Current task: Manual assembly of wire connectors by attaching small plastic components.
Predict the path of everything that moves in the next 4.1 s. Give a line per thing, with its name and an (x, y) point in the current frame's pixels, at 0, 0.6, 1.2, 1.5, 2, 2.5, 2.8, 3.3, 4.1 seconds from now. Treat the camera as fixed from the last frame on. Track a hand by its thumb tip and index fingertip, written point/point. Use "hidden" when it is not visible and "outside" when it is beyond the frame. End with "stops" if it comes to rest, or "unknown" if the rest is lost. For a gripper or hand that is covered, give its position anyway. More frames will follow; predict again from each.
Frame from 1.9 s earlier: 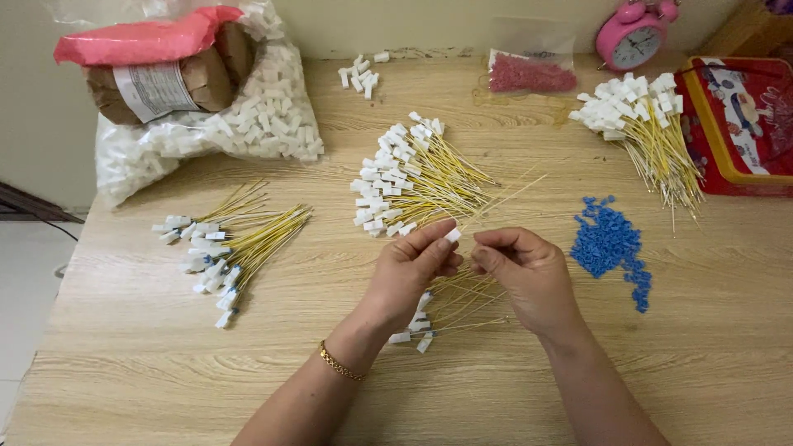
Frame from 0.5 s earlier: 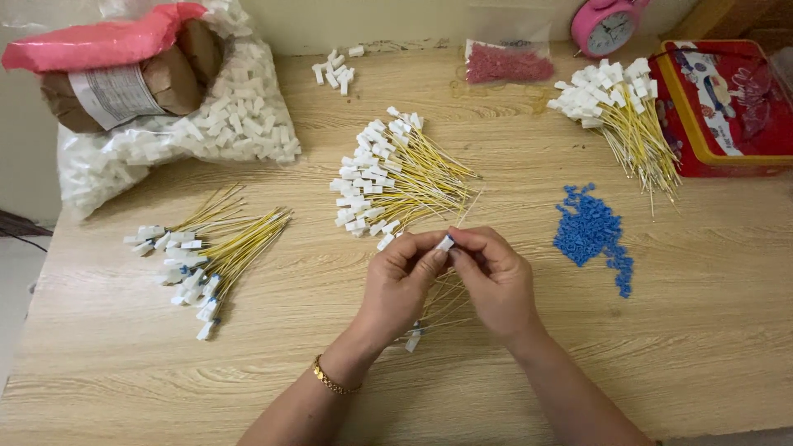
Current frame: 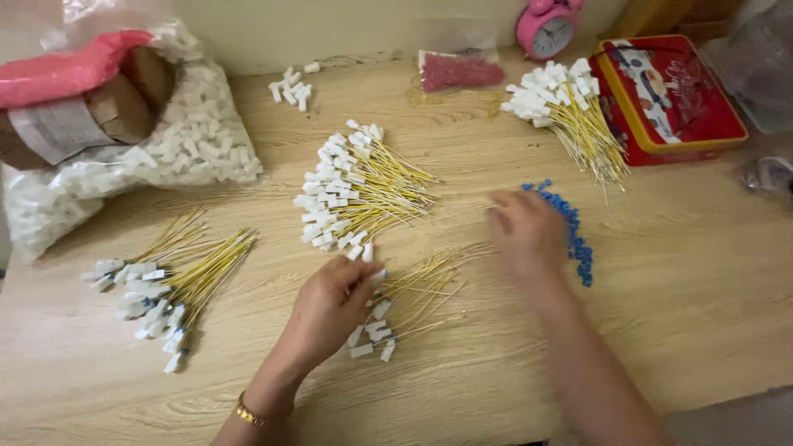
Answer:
yellow wire pair with white connector: hidden hidden (332, 203) (331, 195) (376, 229) (401, 242) stops
small blue plastic clip: hidden hidden (479, 217) (449, 226) (405, 249) (408, 245) (413, 242) (420, 247) (416, 251)
left hand: (375, 282)/(381, 269) (347, 203)/(343, 189) (325, 208)/(323, 198) (320, 201)/(323, 187) (372, 250)/(367, 224) (405, 262)/(398, 240) (394, 257)/(396, 235) (393, 260)/(389, 239) (391, 259)/(389, 238)
right hand: (489, 212)/(491, 198) (519, 198)/(531, 201) (472, 226)/(479, 202) (451, 228)/(448, 219) (405, 255)/(403, 239) (410, 246)/(407, 235) (418, 241)/(415, 237) (425, 245)/(420, 236) (418, 256)/(417, 240)

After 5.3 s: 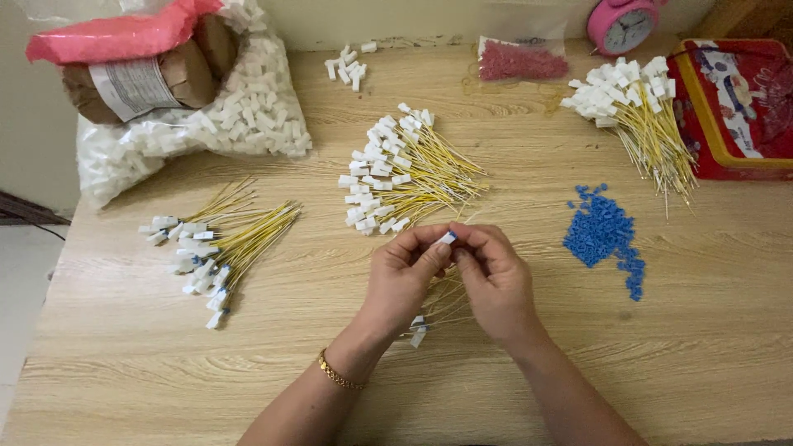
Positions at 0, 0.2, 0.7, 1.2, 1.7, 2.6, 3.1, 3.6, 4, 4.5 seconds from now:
yellow wire pair with white connector: (447, 238) (448, 239) (445, 242) (425, 269) hidden hidden hidden hidden hidden hidden
yellow wire pair with white connector: hidden hidden hidden hidden hidden (463, 213) (463, 225) (457, 243) (421, 282) hidden
small blue plastic clip: hidden hidden hidden hidden hidden (454, 228) (460, 230) (453, 249) hidden hidden
left hand: (447, 247)/(447, 229) (453, 251)/(449, 230) (452, 248)/(449, 230) (422, 271)/(421, 263) (411, 178)/(404, 178) (455, 242)/(454, 220) (458, 249)/(462, 228) (452, 265)/(460, 245) (424, 294)/(421, 280) (405, 228)/(403, 216)
right hand: (461, 253)/(452, 227) (461, 254)/(452, 226) (455, 261)/(447, 234) (576, 204)/(594, 196) (552, 209)/(554, 204) (457, 233)/(456, 221) (464, 236)/(462, 225) (460, 264)/(452, 243) (553, 230)/(549, 217) (607, 190)/(605, 185)

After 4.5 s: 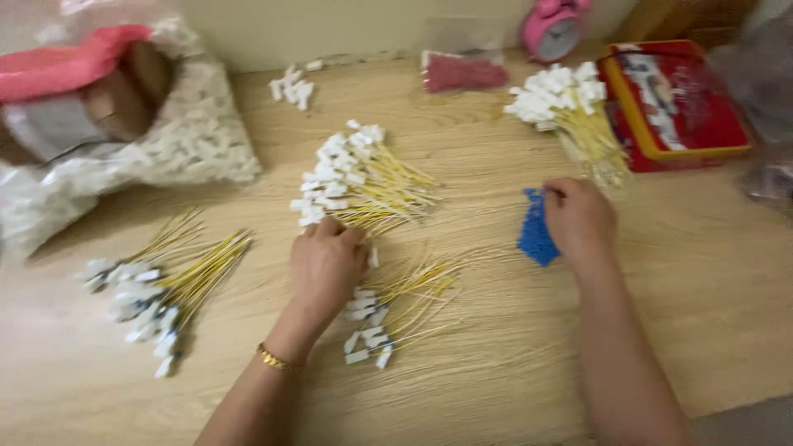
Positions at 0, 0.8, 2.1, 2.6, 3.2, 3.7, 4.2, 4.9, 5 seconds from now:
yellow wire pair with white connector: hidden hidden (340, 233) (399, 243) (391, 253) (392, 277) hidden hidden hidden
yellow wire pair with white connector: hidden hidden hidden hidden hidden hidden hidden (390, 217) (408, 210)
small blue plastic clip: hidden hidden (407, 245) (400, 253) (396, 267) (392, 278) hidden hidden hidden
left hand: (365, 248)/(362, 237) (355, 228)/(356, 211) (331, 235)/(335, 224) (389, 261)/(394, 245) (393, 264)/(394, 251) (393, 289)/(388, 275) (356, 281)/(350, 268) (354, 244)/(371, 232) (371, 241)/(387, 228)
right hand: (549, 195)/(547, 191) (512, 190)/(514, 186) (415, 243)/(408, 236) (401, 266)/(400, 246) (400, 258)/(384, 242) (412, 282)/(399, 270) (532, 206)/(549, 208) (536, 198)/(541, 192) (536, 200)/(541, 196)

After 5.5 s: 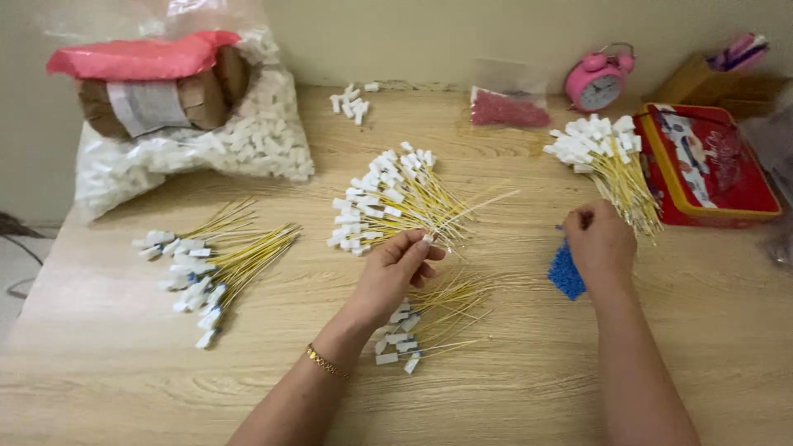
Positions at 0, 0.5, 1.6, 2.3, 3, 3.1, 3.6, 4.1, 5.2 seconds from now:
yellow wire pair with white connector: (454, 218) (445, 242) (421, 302) hidden hidden hidden hidden hidden hidden
yellow wire pair with white connector: hidden hidden hidden hidden (417, 223) (421, 233) (428, 245) (428, 245) hidden
small blue plastic clip: (559, 227) (446, 240) hidden hidden hidden hidden hidden hidden hidden
bunch of yellow wires with blue-clipped connectors: (429, 318) (429, 318) (429, 318) (429, 318) (429, 318) (429, 318) (429, 318) (429, 318) (435, 293)
left hand: (423, 242)/(431, 236) (442, 253)/(449, 245) (416, 311)/(410, 311) (392, 247)/(383, 251) (413, 233)/(407, 213) (418, 242)/(415, 224) (435, 254)/(430, 238) (437, 255)/(433, 237) (449, 299)/(424, 267)
right hand: (577, 219)/(582, 225) (443, 251)/(441, 242) (560, 221)/(572, 216) (551, 213)/(553, 220) (440, 229)/(439, 223) (437, 234)/(435, 225) (434, 243)/(435, 238) (437, 248)/(438, 236) (494, 244)/(492, 225)

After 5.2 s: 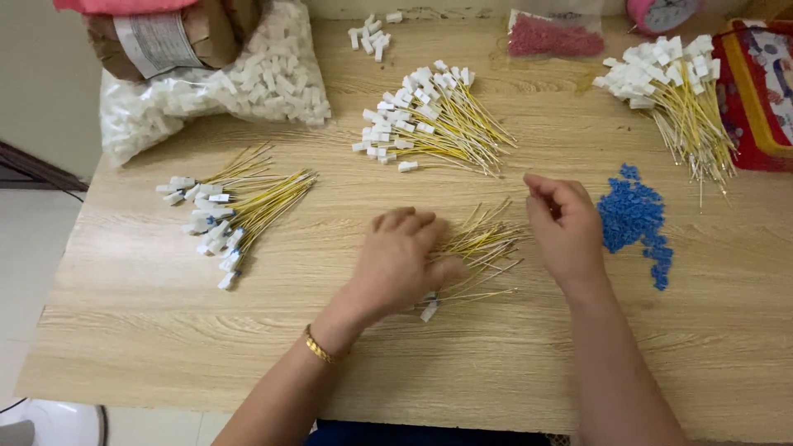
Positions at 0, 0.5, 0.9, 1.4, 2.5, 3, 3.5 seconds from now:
yellow wire pair with white connector: (431, 166) (431, 166) (431, 166) (431, 166) (487, 195) (476, 183) (485, 194)
small blue plastic clip: hidden hidden hidden hidden hidden (498, 224) (476, 209)
bunch of yellow wires with blue-clipped connectors: (456, 256) (404, 268) (248, 239) (224, 228) stops
left hand: (472, 263)/(448, 228) (395, 280)/(403, 261) (242, 262)/(263, 222) (407, 195)/(413, 172) (438, 196)/(444, 189) (443, 200)/(444, 183) (466, 222)/(465, 205)
right hand: (529, 203)/(527, 182) (533, 206)/(531, 188) (535, 213)/(531, 194) (669, 189)/(671, 181) (545, 212)/(548, 205) (496, 234)/(500, 222) (471, 215)/(475, 202)

